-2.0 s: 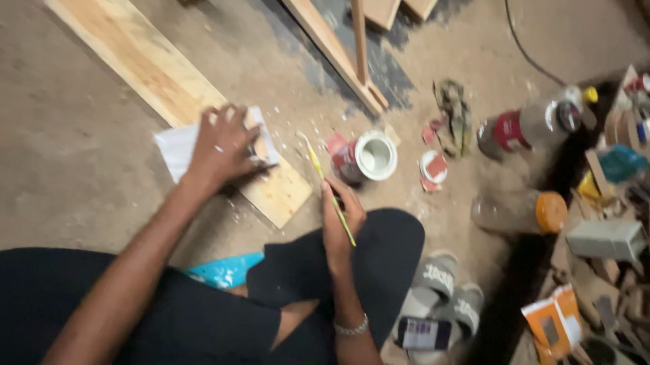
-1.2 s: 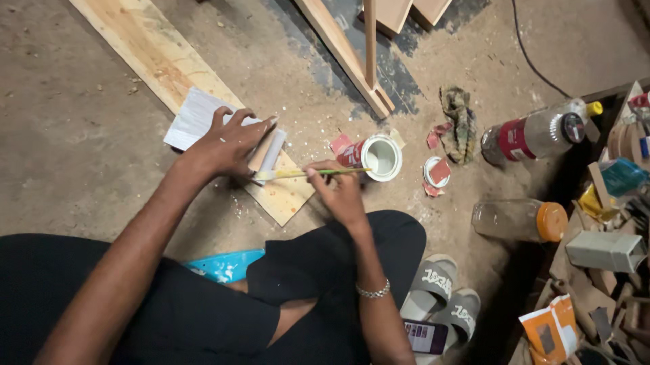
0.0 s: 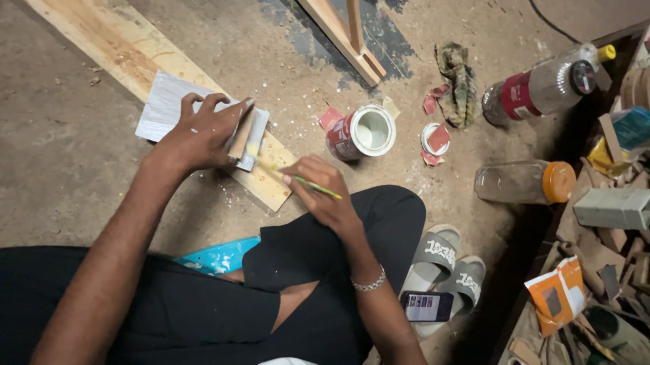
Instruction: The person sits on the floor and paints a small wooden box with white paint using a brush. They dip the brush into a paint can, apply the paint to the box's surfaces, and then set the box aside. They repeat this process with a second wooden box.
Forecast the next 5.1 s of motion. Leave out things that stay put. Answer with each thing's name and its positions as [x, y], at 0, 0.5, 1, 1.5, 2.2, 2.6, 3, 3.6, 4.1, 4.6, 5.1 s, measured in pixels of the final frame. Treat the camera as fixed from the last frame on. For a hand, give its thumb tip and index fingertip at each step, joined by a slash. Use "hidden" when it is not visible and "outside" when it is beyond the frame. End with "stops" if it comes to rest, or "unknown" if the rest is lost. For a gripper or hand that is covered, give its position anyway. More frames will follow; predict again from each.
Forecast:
small white-painted wooden box: [201, 121] [202, 123] [204, 123] [204, 121] [229, 115] [228, 111] [227, 111] [225, 106] stops
yellow-green paintbrush: [292, 174] [304, 147] [306, 165] [295, 189] [293, 138] [287, 144] [295, 72] [282, 76] [264, 87] [250, 96] [250, 89]
left hand: [230, 163]/[247, 102] [229, 164]/[250, 110] [244, 146]/[238, 111] [237, 144]/[238, 129] [213, 152]/[224, 149] [211, 149]/[223, 146] [210, 146]/[223, 146] [219, 139]/[215, 147] [218, 137]/[215, 144] [217, 137]/[216, 144] [219, 141]/[217, 146]
right hand: [288, 178]/[286, 171] [297, 148]/[296, 139] [295, 166]/[293, 160] [295, 189]/[292, 183] [289, 141]/[287, 135] [277, 142]/[282, 142] [284, 79]/[288, 78] [268, 74]/[269, 72] [256, 86]/[256, 89] [250, 95]/[246, 96] [247, 92]/[242, 84]

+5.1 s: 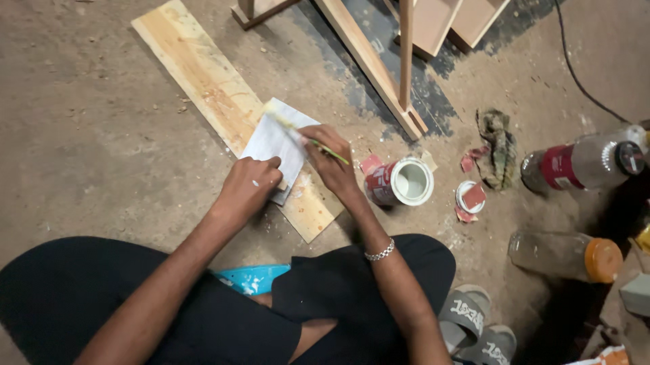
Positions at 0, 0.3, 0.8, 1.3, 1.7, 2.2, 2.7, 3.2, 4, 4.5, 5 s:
yellow-green paintbrush: [308, 138] [305, 138] [310, 154] [325, 149] [333, 148] [332, 150] [314, 168] [343, 188] [361, 180] [310, 187] [294, 183]
left hand: [271, 179]/[267, 183] [273, 186]/[272, 189] [273, 191]/[273, 188] [271, 193]/[272, 191] [269, 197]/[270, 194] [263, 199]/[263, 200] [263, 199]/[262, 203] [265, 199]/[267, 200] [261, 206]/[266, 197] [264, 216]/[270, 188] [264, 213]/[270, 185]
right hand: [305, 141]/[301, 133] [304, 140]/[300, 136] [308, 156]/[303, 149] [324, 154]/[319, 148] [328, 153]/[327, 140] [325, 161]/[324, 146] [315, 168]/[312, 164] [338, 187]/[335, 184] [363, 186]/[354, 181] [330, 186]/[317, 185] [331, 194]/[317, 191]

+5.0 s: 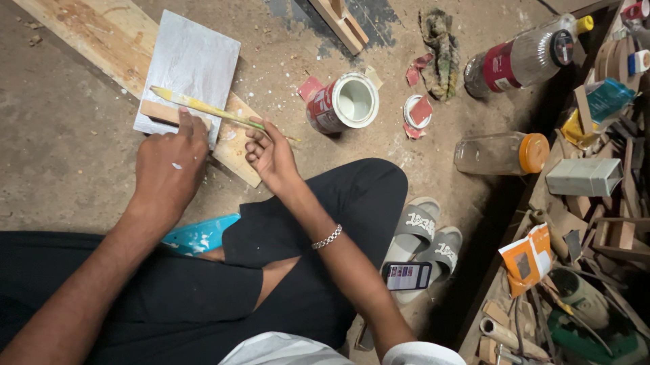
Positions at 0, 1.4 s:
left hand: [191, 150]/[189, 116] [202, 157]/[191, 121]
right hand: [268, 120]/[252, 119] [418, 284]/[408, 300]

